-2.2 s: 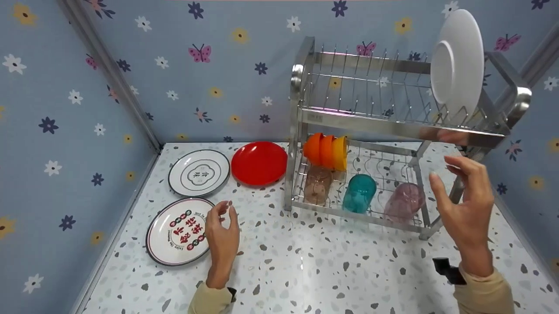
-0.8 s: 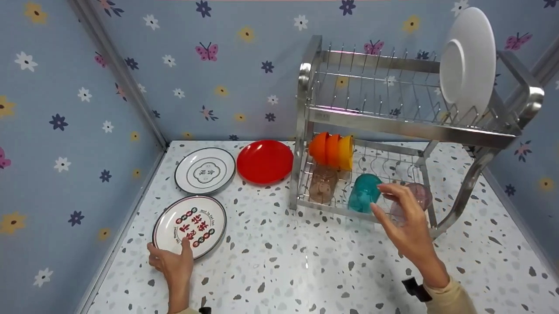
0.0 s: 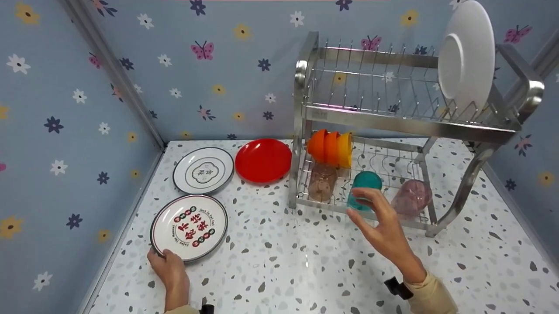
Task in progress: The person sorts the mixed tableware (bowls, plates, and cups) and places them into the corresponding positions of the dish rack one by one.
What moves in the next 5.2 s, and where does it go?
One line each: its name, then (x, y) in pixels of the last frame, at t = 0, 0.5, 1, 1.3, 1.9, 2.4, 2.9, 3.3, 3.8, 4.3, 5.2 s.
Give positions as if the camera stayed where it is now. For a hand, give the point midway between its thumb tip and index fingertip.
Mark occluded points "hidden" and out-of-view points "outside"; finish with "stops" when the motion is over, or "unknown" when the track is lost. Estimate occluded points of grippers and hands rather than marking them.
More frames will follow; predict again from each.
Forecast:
white plate with red Chinese characters: (190, 229) (193, 224) (208, 218) (222, 217) (246, 219) (259, 222) (266, 221) (274, 219) (289, 218) (304, 215) (326, 208)
left hand: (150, 243) (152, 237) (166, 227) (181, 223) (202, 218) (213, 216) (217, 210) (226, 205) (242, 201) (255, 193) (283, 184)
right hand: (343, 198) (329, 198) (319, 199) (309, 202) (287, 212) (283, 215) (286, 227) (289, 233) (300, 225) (313, 225) (334, 225)

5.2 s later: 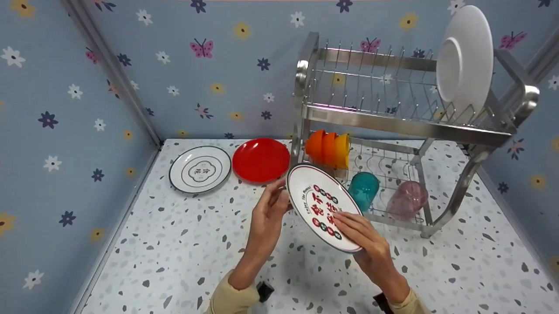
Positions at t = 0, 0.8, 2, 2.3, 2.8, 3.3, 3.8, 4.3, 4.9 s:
white plate with red Chinese characters: (325, 208) (359, 198) (431, 187) (455, 184) (499, 181) (538, 180) (554, 159) outside (553, 87)
left hand: (282, 183) (296, 168) (292, 156) (296, 154) (297, 155) stops
right hand: (332, 225) (359, 219) (423, 211) (445, 208) (482, 205) (507, 202) (528, 186) (546, 150) (549, 121)

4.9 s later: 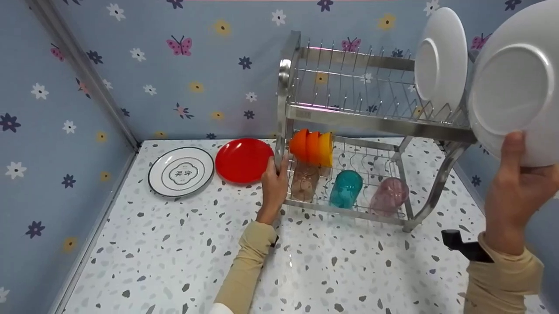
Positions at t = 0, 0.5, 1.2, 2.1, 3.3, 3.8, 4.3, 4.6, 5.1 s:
white plate with red Chinese characters: (522, 87) (517, 77) (510, 63) (501, 62) (483, 62) (478, 62) stops
left hand: (280, 158) (277, 164) (225, 160) (170, 191) (158, 188) (153, 187) (150, 185) (150, 187) (148, 191)

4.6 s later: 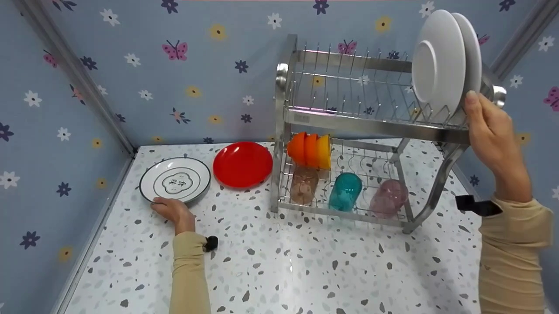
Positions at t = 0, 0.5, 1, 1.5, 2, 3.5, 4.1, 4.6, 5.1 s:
white plate with black floral emblem: (175, 181) (176, 184) (179, 182) (185, 181) (196, 177) (248, 190) (277, 203) (300, 212) (307, 214)
left hand: (147, 193) (145, 198) (145, 197) (149, 194) (159, 186) (205, 185) (233, 187) (253, 190) (262, 189)
right hand: (461, 105) (457, 99) (462, 116) (448, 142) (420, 159) (362, 192) (340, 204) (331, 215) (323, 225)

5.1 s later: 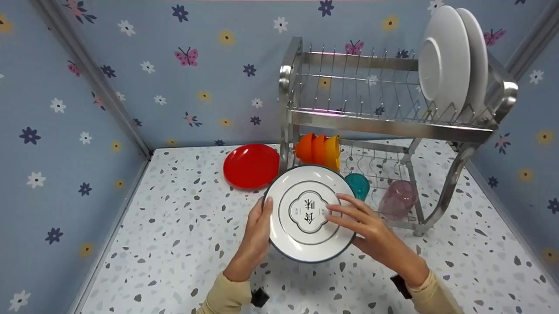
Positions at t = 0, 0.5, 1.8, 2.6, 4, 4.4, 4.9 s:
white plate with black floral emblem: (310, 213) (317, 213) (331, 202) (352, 190) (418, 159) (455, 143) (487, 112)
left hand: (268, 189) (275, 186) (280, 171) (276, 158) (283, 162) stops
right hand: (328, 224) (327, 225) (342, 221) (358, 210) (410, 188) (439, 179) (478, 148)

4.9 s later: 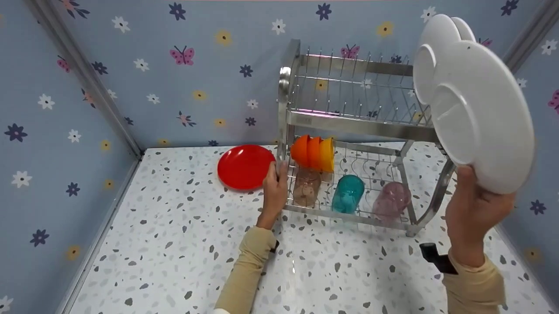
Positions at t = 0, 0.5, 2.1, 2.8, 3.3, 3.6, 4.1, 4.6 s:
white plate with black floral emblem: (482, 117) (494, 78) (497, 58) (480, 55) (463, 54) (457, 55) (437, 61) (432, 62)
right hand: (473, 150) (514, 110) (515, 90) (501, 58) (487, 39) (477, 35) (449, 37) (444, 38)

